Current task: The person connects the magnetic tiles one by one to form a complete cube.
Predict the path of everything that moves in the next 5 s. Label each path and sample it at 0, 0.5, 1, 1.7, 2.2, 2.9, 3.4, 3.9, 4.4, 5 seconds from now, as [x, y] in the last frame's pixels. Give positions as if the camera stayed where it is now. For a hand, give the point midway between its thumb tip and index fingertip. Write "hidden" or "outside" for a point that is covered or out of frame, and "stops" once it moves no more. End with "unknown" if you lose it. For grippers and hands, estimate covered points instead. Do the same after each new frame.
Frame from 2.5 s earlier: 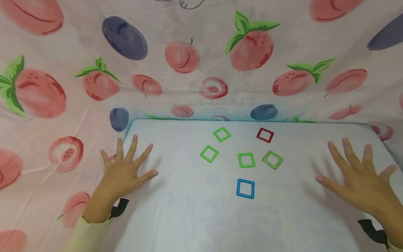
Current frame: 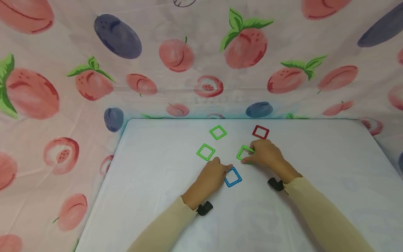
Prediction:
green square magnetic tile: [246, 154] [245, 157] [245, 159] [244, 161] [240, 164] [240, 165] [240, 164] [237, 162] [236, 161] [232, 160]
left hand: [231, 168] [232, 176] [230, 172] [231, 172] [231, 171] [231, 171] [230, 170] [229, 170] [229, 170] [228, 159]
right hand: [248, 159] [247, 156] [245, 160] [244, 163] [242, 166] [240, 167] [243, 168] [242, 164] [242, 161] [238, 159]

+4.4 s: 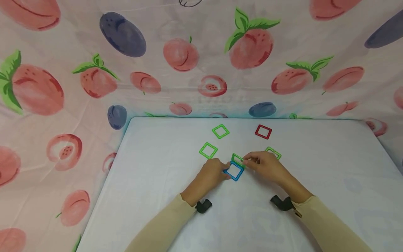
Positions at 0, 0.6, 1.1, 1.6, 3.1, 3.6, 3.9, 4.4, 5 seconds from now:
green tile with reddish back: [273, 155] [273, 155] [273, 155] [270, 157] [266, 158] [252, 160] [249, 163] [247, 164] [246, 165]
left hand: [231, 170] [230, 159] [230, 165] [230, 167] stops
right hand: [244, 161] [240, 159] [239, 160] [264, 149] [267, 155] [255, 161] [251, 164] stops

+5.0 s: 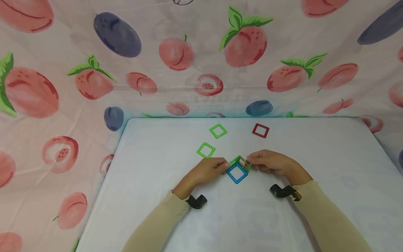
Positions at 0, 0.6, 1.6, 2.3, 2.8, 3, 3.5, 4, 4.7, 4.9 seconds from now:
green square magnetic tile: [232, 164] [231, 165] [231, 169] [233, 175] stops
right hand: [247, 164] [246, 163] [246, 163] [244, 162] [243, 163] [243, 163] [243, 163] [246, 156] [260, 133] [261, 134]

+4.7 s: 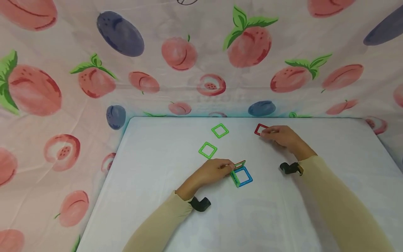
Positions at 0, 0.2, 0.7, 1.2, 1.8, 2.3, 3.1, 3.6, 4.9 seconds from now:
red tile with green back: [262, 130] [262, 130] [260, 135] [258, 148] [252, 163] [252, 170] [250, 170] [249, 170] [244, 164]
right hand: [263, 134] [263, 135] [261, 143] [261, 156] [259, 165] [258, 170] [251, 170] [250, 170] [248, 162]

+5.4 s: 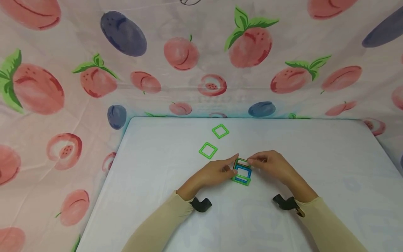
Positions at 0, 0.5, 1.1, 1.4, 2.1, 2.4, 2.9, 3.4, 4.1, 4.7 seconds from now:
green square magnetic tile: [220, 131] [220, 131] [220, 131] [220, 131] [220, 131] [221, 132] [246, 141] [259, 167] [252, 173] [250, 172]
right hand: [249, 162] [253, 177] [253, 175] [254, 159] [225, 135] [225, 137] [249, 150] [258, 169] [251, 173] [248, 172]

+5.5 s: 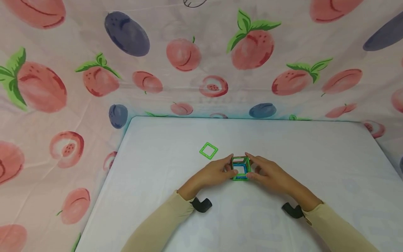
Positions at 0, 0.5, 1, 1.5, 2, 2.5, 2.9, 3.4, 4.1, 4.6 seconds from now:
green square magnetic tile: [209, 150] [209, 150] [209, 150] [209, 150] [209, 150] [209, 150] [210, 149] [231, 143] [242, 165] [242, 166]
right hand: [246, 163] [245, 166] [246, 163] [245, 165] [237, 146] [212, 144] [212, 149] [236, 140] [247, 159] [243, 157]

